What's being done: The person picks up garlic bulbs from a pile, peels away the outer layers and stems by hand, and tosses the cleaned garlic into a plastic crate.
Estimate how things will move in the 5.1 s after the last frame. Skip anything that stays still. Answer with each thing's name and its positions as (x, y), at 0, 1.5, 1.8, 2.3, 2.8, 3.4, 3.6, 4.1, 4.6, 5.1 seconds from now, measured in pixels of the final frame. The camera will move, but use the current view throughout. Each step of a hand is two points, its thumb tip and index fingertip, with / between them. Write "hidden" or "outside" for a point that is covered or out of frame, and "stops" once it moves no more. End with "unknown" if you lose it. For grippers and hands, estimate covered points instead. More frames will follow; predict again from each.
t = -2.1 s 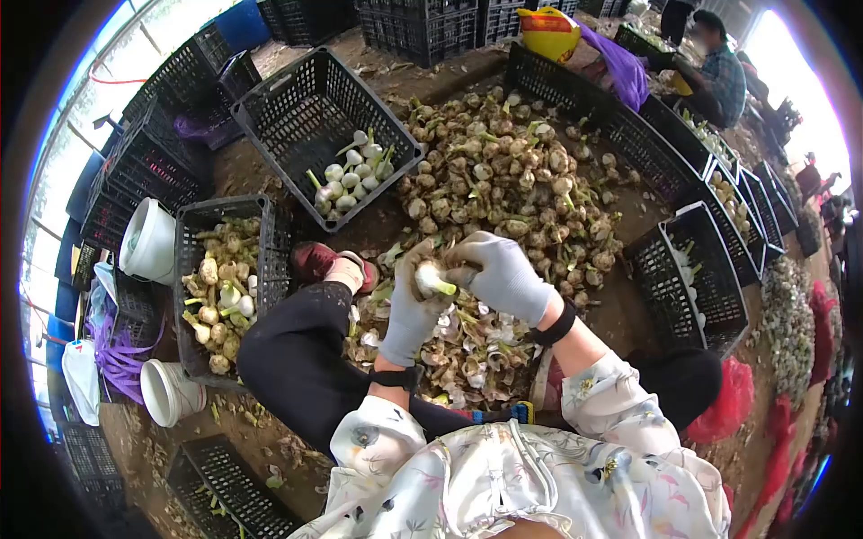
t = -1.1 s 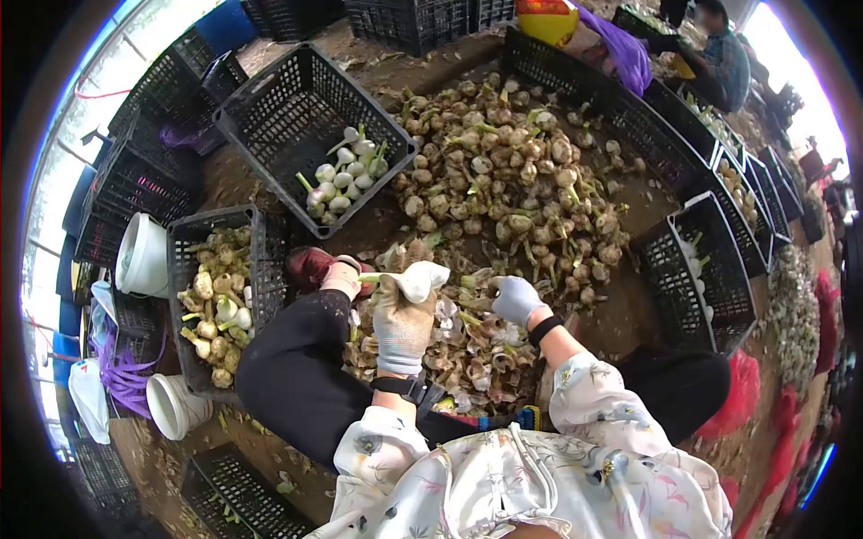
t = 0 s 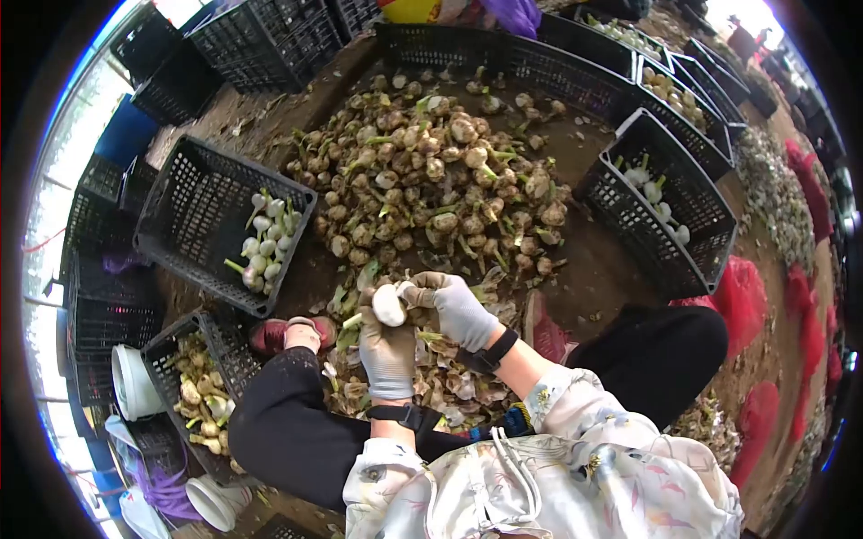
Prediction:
garlic bulb with green stem: hidden (372, 311) (361, 330) (365, 325) (362, 337) (373, 331) (367, 334) (382, 323) (663, 188) hidden
left hand: (358, 310)/(371, 288) (398, 318)/(349, 299) (398, 337)/(344, 319) (367, 338)/(347, 311) (382, 345)/(347, 313) (388, 340)/(357, 312) (366, 334)/(354, 326) (359, 318)/(361, 304) (403, 311)/(398, 298) (398, 307)/(391, 288)
right hand: (407, 288)/(402, 286) (378, 298)/(373, 296) (368, 318)/(364, 317) (388, 319)/(380, 306) (432, 276)/(412, 269) (397, 316)/(394, 304) (396, 323)/(396, 305) (442, 311)/(439, 322) (518, 259)/(529, 262) (413, 307)/(403, 313)

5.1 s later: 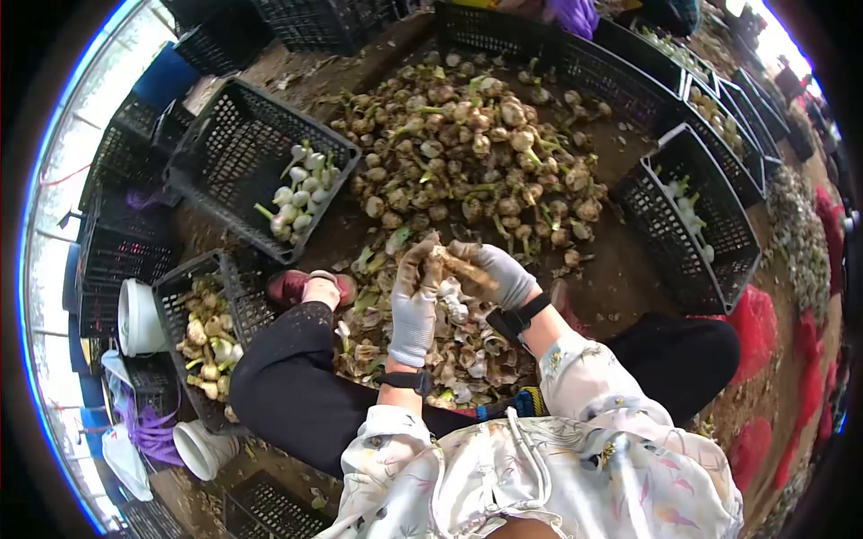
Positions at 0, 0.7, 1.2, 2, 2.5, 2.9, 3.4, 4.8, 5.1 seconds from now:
pinkish garlic bulb with long stem: (437, 257) (396, 276) (400, 279) (399, 282) (399, 283) (402, 283) (404, 279) (396, 283) (399, 285)
left hand: (434, 265)/(430, 246) (427, 289)/(393, 268) (425, 290)/(396, 272) (424, 292)/(392, 271) (415, 293)/(388, 272) (387, 290)/(386, 259) (409, 286)/(390, 262) (409, 297)/(393, 259) (424, 300)/(394, 258)
right hand: (449, 268)/(437, 273) (410, 266)/(405, 263) (407, 268)/(401, 267) (412, 271)/(408, 263) (410, 269)/(407, 258) (419, 262)/(409, 254) (442, 270)/(421, 257) (459, 262)/(452, 218) (440, 288)/(415, 273)

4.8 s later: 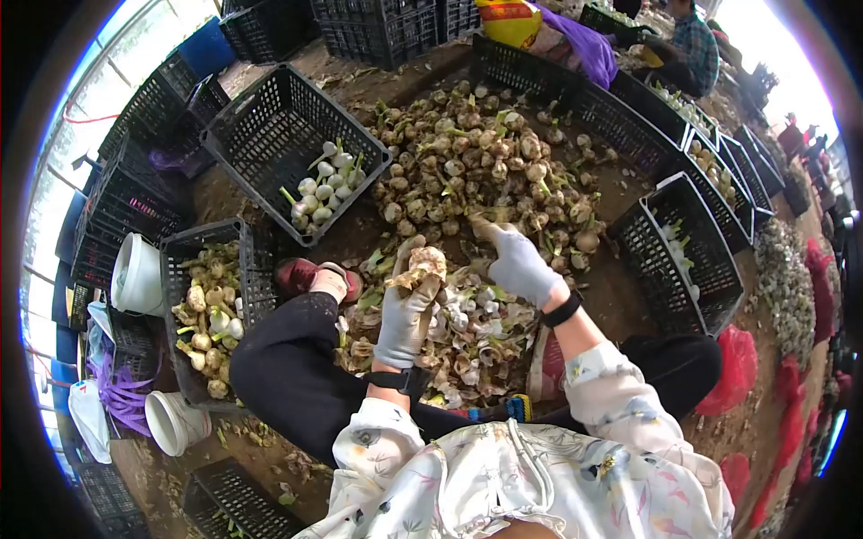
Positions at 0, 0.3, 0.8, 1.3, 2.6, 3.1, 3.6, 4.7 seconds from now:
pinkish garlic bulb with long stem: (426, 264) (428, 268) (428, 266) (434, 271) (445, 269) (450, 272) (448, 265) (446, 265)
left hand: (438, 276)/(425, 245) (448, 283)/(426, 244) (440, 274)/(424, 246) (450, 288)/(426, 246) (428, 277)/(424, 274) (436, 280)/(431, 268) (417, 266)/(420, 263) (425, 275)/(420, 271)
right hand: (478, 260)/(477, 221) (464, 274)/(445, 257) (453, 253)/(450, 245) (458, 269)/(444, 250) (448, 269)/(444, 257) (451, 271)/(448, 263) (460, 260)/(442, 250) (458, 265)/(448, 247)

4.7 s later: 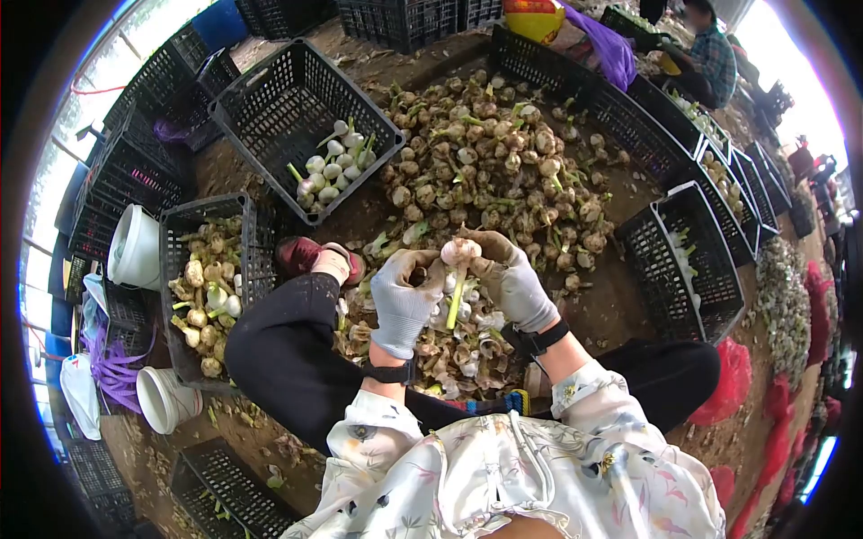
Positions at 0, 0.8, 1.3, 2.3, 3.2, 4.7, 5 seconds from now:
pinkish garlic bulb with long stem: (460, 253) (460, 255) (452, 250) (458, 265) (446, 274) (306, 195) (306, 195)
left hand: (437, 262)/(433, 257) (438, 266)/(433, 258) (448, 260)/(435, 249) (440, 269)/(443, 261) (458, 253)/(457, 247) (346, 202)/(386, 205) (447, 245)/(458, 245)
right hand: (473, 255)/(463, 235) (471, 255)/(465, 237) (476, 249)/(460, 235) (466, 259)/(459, 246) (484, 249)/(466, 249) (565, 275)/(575, 273) (478, 248)/(480, 235)

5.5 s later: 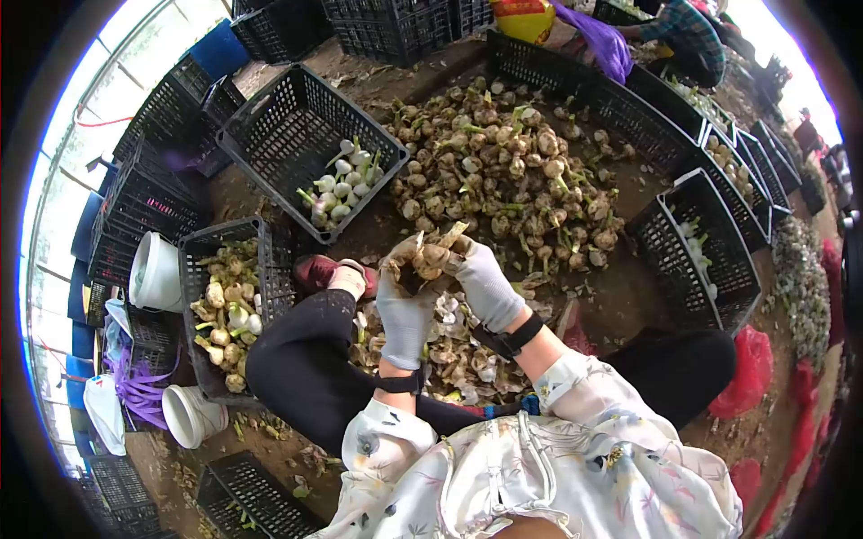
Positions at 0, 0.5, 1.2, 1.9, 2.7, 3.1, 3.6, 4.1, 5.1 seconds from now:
garlic bulb with green stem: (430, 260) (433, 270) (437, 286) (436, 293) (432, 273) (437, 266) (419, 252) (435, 255) hidden
left hand: (443, 275)/(417, 243) (451, 283)/(424, 247) (452, 292)/(436, 257) (456, 308)/(426, 256) (425, 272)/(414, 262) (411, 266)/(425, 255) (395, 249)/(408, 239) (413, 255)/(423, 245) (463, 261)/(444, 231)
right hand: (431, 249)/(426, 249) (453, 268)/(444, 255) (489, 249)/(481, 241) (464, 283)/(461, 274) (460, 273)/(462, 256) (492, 296)/(493, 290) (516, 249)/(517, 249) (470, 236)/(468, 237) (503, 210)/(496, 211)

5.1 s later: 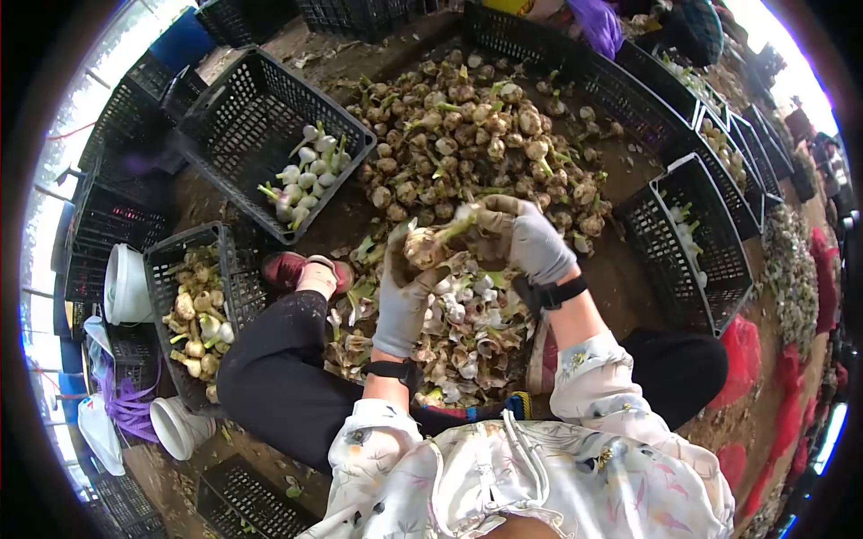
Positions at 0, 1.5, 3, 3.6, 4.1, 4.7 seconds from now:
garlic bulb with green stem: (425, 248) (396, 290) (386, 285) (400, 274) (401, 277) (373, 248)
left hand: (436, 269)/(414, 232) (400, 298)/(389, 264) (363, 282)/(368, 264) (411, 274)/(402, 262) (397, 274)/(385, 261) (348, 259)/(363, 248)
right hand: (480, 211)/(472, 211) (420, 288)/(412, 276) (447, 263)/(448, 249) (436, 273)/(434, 244) (432, 273)/(432, 245) (496, 272)/(504, 256)

